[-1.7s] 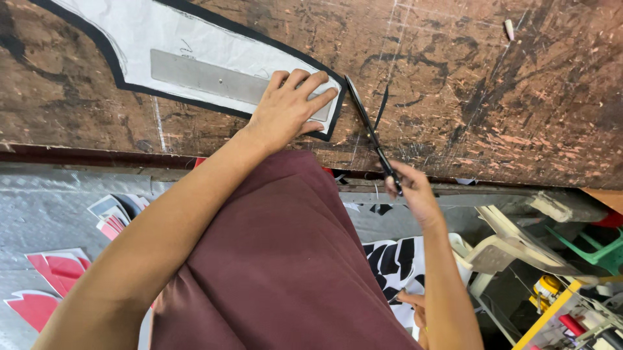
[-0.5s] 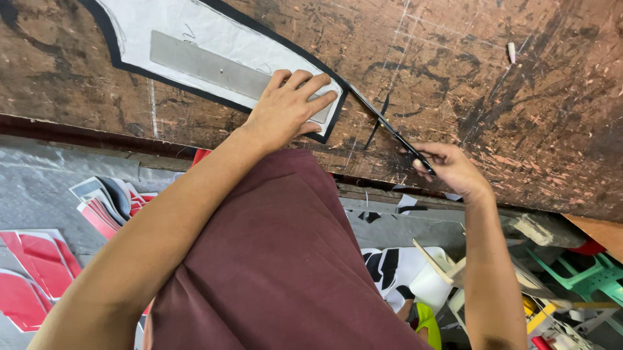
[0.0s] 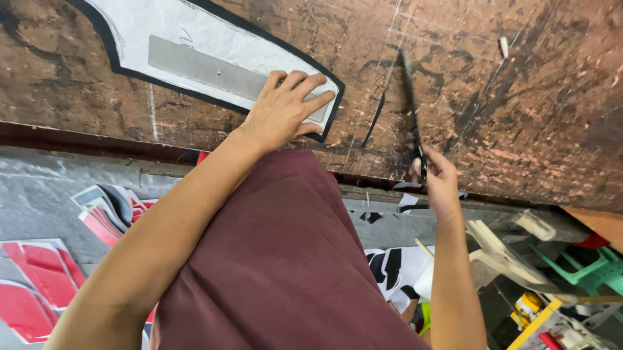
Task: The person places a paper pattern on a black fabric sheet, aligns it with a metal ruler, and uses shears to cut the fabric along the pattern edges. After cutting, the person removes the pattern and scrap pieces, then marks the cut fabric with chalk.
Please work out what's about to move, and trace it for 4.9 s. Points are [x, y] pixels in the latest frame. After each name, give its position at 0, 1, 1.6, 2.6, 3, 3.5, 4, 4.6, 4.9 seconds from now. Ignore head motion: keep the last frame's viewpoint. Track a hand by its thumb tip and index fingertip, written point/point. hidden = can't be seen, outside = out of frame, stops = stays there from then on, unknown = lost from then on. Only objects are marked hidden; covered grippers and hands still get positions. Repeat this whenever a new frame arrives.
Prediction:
black tailor's shears: [414, 122] [437, 94] stops
metal ruler: [235, 78] [250, 82] [251, 31] outside stops
white paper pattern: [190, 41] [190, 41] [190, 41] [610, 3] outside outside stops
black cut fabric piece: [190, 92] [190, 92] [190, 92] [190, 92] [190, 92] [286, 44] [374, 20] [383, 23] [364, 49]
small white chalk: [503, 47] [503, 47] [503, 47] [503, 47] [503, 47] [521, 31] [377, 88] [337, 89] [309, 98]
left hand: [317, 128]/[330, 93] [248, 96]/[259, 76] [248, 25]/[265, 24] [256, 97]/[261, 53] [322, 93]/[285, 11] [337, 62]/[350, 14] [368, 50]/outside [322, 83]/[367, 4] [281, 129]/[331, 64]
right hand: [414, 159]/[414, 143] [333, 149]/[347, 138] [325, 147]/[346, 136] unknown

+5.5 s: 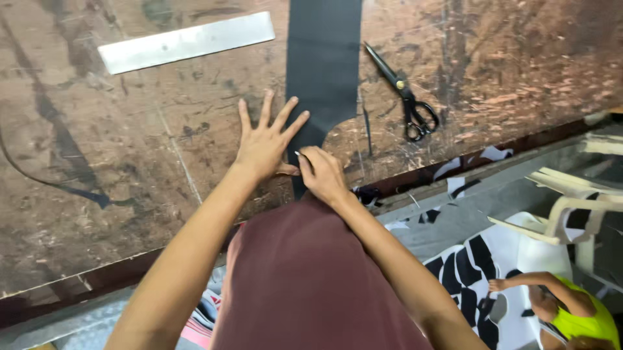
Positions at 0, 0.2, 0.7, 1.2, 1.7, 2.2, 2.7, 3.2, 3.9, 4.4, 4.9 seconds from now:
white paper pattern: outside outside outside outside outside outside outside outside outside [479, 11] [478, 36]
black cut fabric piece: [323, 73] [323, 73] [323, 73] [323, 73] [323, 73] [325, 91] outside outside outside stops
small white chalk: [299, 155] [294, 153] [306, 159] [307, 162] [305, 185] [358, 176] [395, 168] [403, 186] hidden hidden hidden
left hand: [296, 177]/[311, 109] [296, 177]/[311, 110] [297, 178]/[310, 111] [296, 180]/[310, 111] [293, 182]/[309, 112] [307, 111]/[318, 39] outside outside outside [433, 15]/outside [431, 72]/[383, 26]
right hand: [297, 151]/[297, 147] [296, 152]/[296, 147] [307, 156]/[307, 154] [309, 162]/[308, 160] [310, 186]/[308, 183] [361, 177]/[355, 172] [398, 169]/[391, 162] [402, 181]/[393, 182] [496, 91]/[479, 84] [431, 29]/[411, 17] [450, 64]/[448, 43]

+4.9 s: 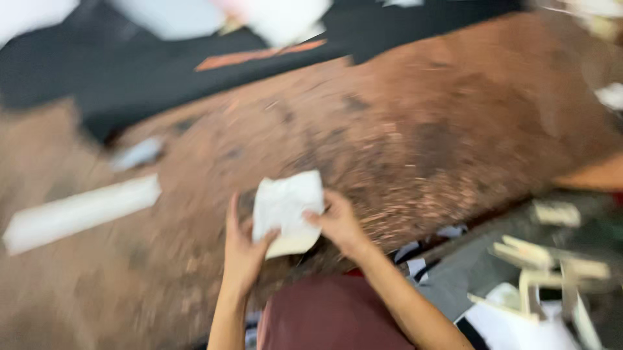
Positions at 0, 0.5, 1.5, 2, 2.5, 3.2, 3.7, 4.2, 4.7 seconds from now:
black tailor's shears: [283, 229] [283, 229] [283, 229] [283, 229] [283, 229] [283, 229] [283, 229] [258, 181] [191, 132]
white paper pattern: [288, 211] [338, 206] outside outside hidden hidden hidden hidden hidden
large black fabric sheet: [243, 53] [243, 53] [243, 53] [243, 53] [243, 53] [243, 53] [243, 53] [243, 53] [290, 38]
left hand: [276, 226]/[239, 191] [324, 208]/[326, 198] [463, 101]/[461, 83] [471, 95]/[467, 77] [459, 92]/[462, 74] [276, 215]/[253, 232] [162, 150]/[109, 169] [97, 205]/[92, 197] [126, 224]/[116, 212]
right hand: [303, 212]/[305, 192] [356, 209]/[346, 199] outside outside unknown

